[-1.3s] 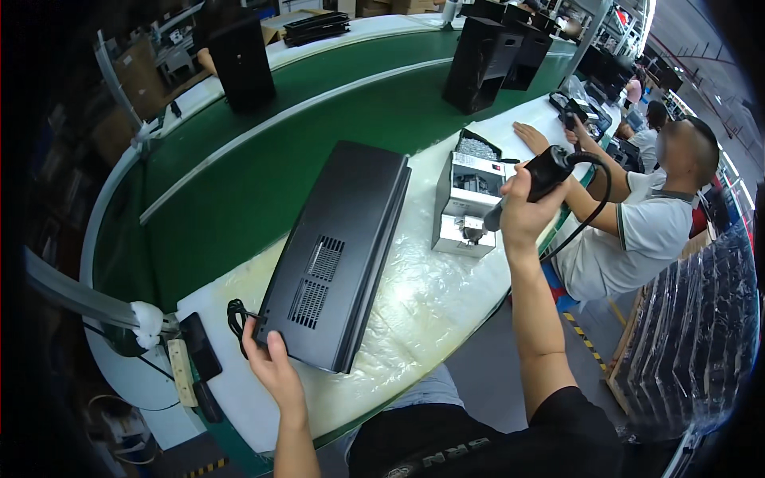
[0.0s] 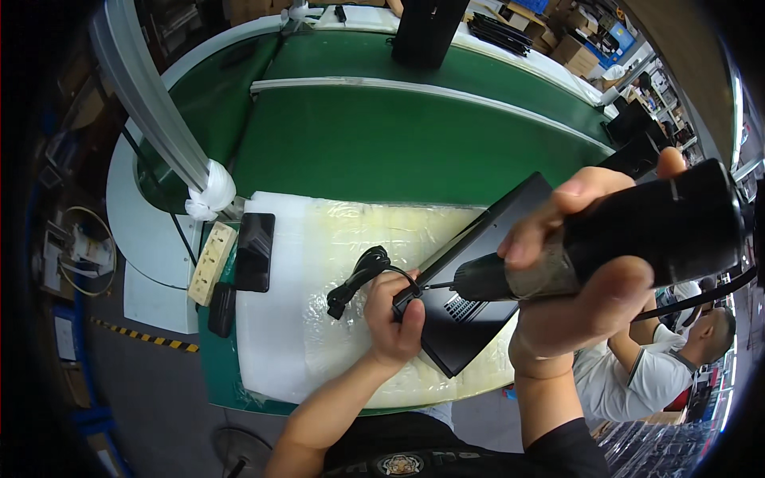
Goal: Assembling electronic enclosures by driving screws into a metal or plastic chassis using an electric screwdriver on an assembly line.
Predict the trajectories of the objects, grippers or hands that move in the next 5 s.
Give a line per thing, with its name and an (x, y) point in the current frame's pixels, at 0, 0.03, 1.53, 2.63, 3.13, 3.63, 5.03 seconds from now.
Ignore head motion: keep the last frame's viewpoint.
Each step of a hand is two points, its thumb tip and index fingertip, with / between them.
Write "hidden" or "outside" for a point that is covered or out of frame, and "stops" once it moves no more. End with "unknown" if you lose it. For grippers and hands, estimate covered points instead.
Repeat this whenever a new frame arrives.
black electric screwdriver: (604, 239) (594, 237) (631, 300) (595, 242) (570, 246) (568, 251) (622, 323)
black vented enclosure with power cord: (476, 281) (475, 280) (493, 267) (472, 292) (469, 295) (470, 297) (468, 264)
left hand: (422, 302)/(410, 284) (422, 302)/(410, 283) (412, 308)/(395, 270) (433, 311)/(407, 276) (433, 309)/(410, 277) (431, 309)/(411, 278) (353, 290)/(375, 286)
right hand: (674, 269)/(641, 135) (667, 264)/(640, 133) (633, 288)/(646, 290) (661, 284)/(638, 129) (578, 289)/(605, 122) (508, 284)/(569, 154) (651, 332)/(663, 272)

